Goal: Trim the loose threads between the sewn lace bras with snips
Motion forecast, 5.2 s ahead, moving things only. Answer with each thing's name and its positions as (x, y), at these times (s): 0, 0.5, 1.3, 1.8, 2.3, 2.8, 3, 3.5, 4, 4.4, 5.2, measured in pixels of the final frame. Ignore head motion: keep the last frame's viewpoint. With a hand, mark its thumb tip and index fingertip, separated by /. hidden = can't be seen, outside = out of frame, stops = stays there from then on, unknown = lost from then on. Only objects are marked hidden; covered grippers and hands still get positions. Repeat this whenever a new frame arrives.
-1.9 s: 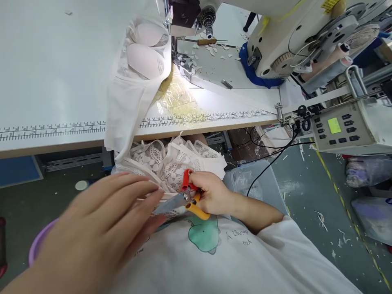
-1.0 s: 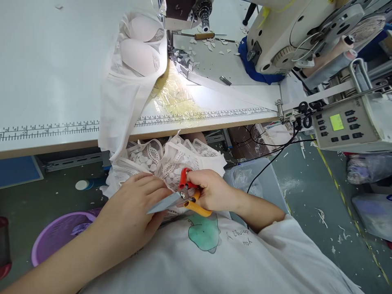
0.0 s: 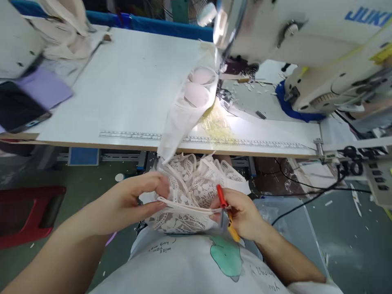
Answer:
red and orange handled scissors: (225, 212) (232, 216) (249, 178) (249, 191) (252, 190) (242, 178) (238, 177) (233, 194) (234, 194) (233, 193) (224, 185)
white lace bra: (183, 217) (191, 210) (191, 187) (191, 194) (194, 197) (199, 205) (197, 205) (193, 205) (192, 204) (191, 204) (194, 206)
left hand: (163, 201)/(163, 208) (182, 191)/(182, 190) (216, 183)/(227, 170) (215, 184)/(208, 202) (219, 187)/(215, 199) (217, 184)/(206, 200) (213, 183)/(193, 194) (208, 181)/(190, 188) (211, 181)/(189, 185) (209, 180)/(196, 192) (202, 184)/(206, 192)
right hand: (212, 215)/(215, 216) (214, 218)/(220, 215) (223, 185)/(227, 181) (223, 185)/(229, 183) (222, 184)/(228, 183) (219, 183)/(224, 178) (233, 202)/(225, 183) (227, 218)/(239, 202) (228, 215)/(242, 202) (226, 215)/(241, 203) (206, 198)/(216, 190)

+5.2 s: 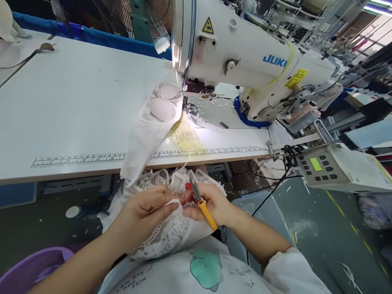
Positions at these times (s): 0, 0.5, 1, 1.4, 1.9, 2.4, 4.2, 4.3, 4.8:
red and orange handled scissors: (198, 199) (194, 204) (194, 205) (191, 205) (201, 217) (191, 222) (199, 210) (200, 210) (187, 232)
white lace bra: (168, 231) (167, 229) (167, 228) (168, 226) (164, 228) (161, 226) (160, 218) (162, 213) (154, 222)
left hand: (176, 204)/(182, 211) (174, 203)/(173, 202) (175, 201)/(176, 204) (166, 199)/(166, 201) (151, 200)/(144, 197) (150, 204)/(148, 207) unknown
right hand: (180, 218)/(191, 206) (179, 210)/(191, 208) (179, 213)/(189, 208) (175, 222)/(184, 206) (201, 222)/(199, 218) (191, 221)/(191, 219) (191, 214)/(193, 212) (190, 213)/(189, 211) (190, 216)/(180, 215)

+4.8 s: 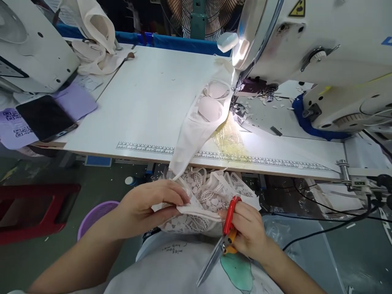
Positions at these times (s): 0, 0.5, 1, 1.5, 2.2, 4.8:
red and orange handled scissors: (224, 238) (219, 247) (220, 249) (231, 228) (231, 220) (255, 204)
white lace bra: (196, 219) (191, 225) (193, 229) (191, 225) (191, 223) (203, 215)
left hand: (175, 207)/(187, 210) (170, 215)/(183, 211) (170, 218)/(177, 228) (184, 201)/(191, 193) (186, 187)/(187, 170) (200, 198)/(192, 194)
right hand: (227, 222)/(218, 219) (225, 226)/(215, 223) (225, 228)/(218, 228) (224, 222)/(219, 223) (222, 219)/(230, 223) (242, 209)/(248, 211)

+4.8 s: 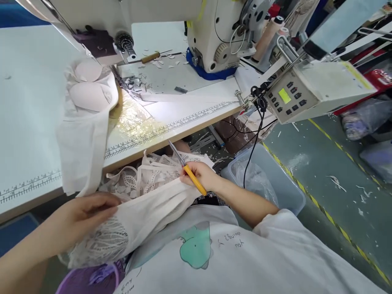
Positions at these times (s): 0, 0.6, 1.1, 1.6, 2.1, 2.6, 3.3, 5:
red and orange handled scissors: (188, 170) (187, 172) (192, 167) (194, 168) (191, 176) (192, 177) (193, 175) (267, 153)
white lace bra: (138, 216) (131, 211) (151, 199) (154, 198) (160, 194) (160, 195) (159, 199) (147, 208)
left hand: (125, 204)/(124, 203) (176, 181)/(176, 180) (174, 179)/(176, 185) (172, 179)/(178, 179) (162, 176)/(163, 175) (162, 175)/(162, 175) (163, 176)/(163, 176) (108, 251)/(120, 220)
right hand: (178, 182)/(185, 179) (179, 182)/(190, 177) (177, 178)/(188, 171) (182, 188)/(191, 169) (188, 190)/(196, 176) (188, 188)/(198, 178) (178, 187)/(190, 174) (245, 149)/(249, 141)

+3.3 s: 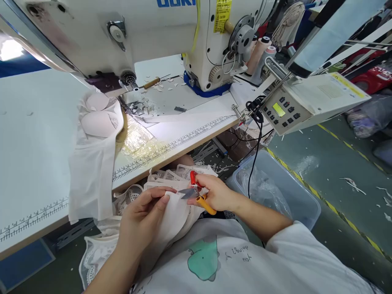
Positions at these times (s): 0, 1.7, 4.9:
red and orange handled scissors: (197, 194) (269, 168) outside
white lace bra: (165, 222) (155, 232) (135, 233)
white lace bra: (96, 137) (96, 137) outside
left hand: (168, 197)/(169, 198) (117, 282)/(129, 247) unknown
right hand: (183, 208)/(195, 193) (246, 165)/(250, 156) outside

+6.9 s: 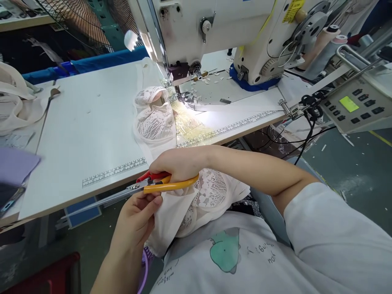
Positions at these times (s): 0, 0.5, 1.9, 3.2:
red and orange handled scissors: (142, 187) (201, 202) (214, 187) (200, 205)
white lace bra: (187, 208) (168, 220) (196, 216) (187, 224)
left hand: (164, 197)/(159, 195) (157, 204)/(159, 204) (193, 210)/(193, 200) (158, 223)/(167, 220)
right hand: (164, 186)/(167, 179) (200, 230)/(210, 207) (211, 203)/(211, 193) (209, 210)/(205, 208)

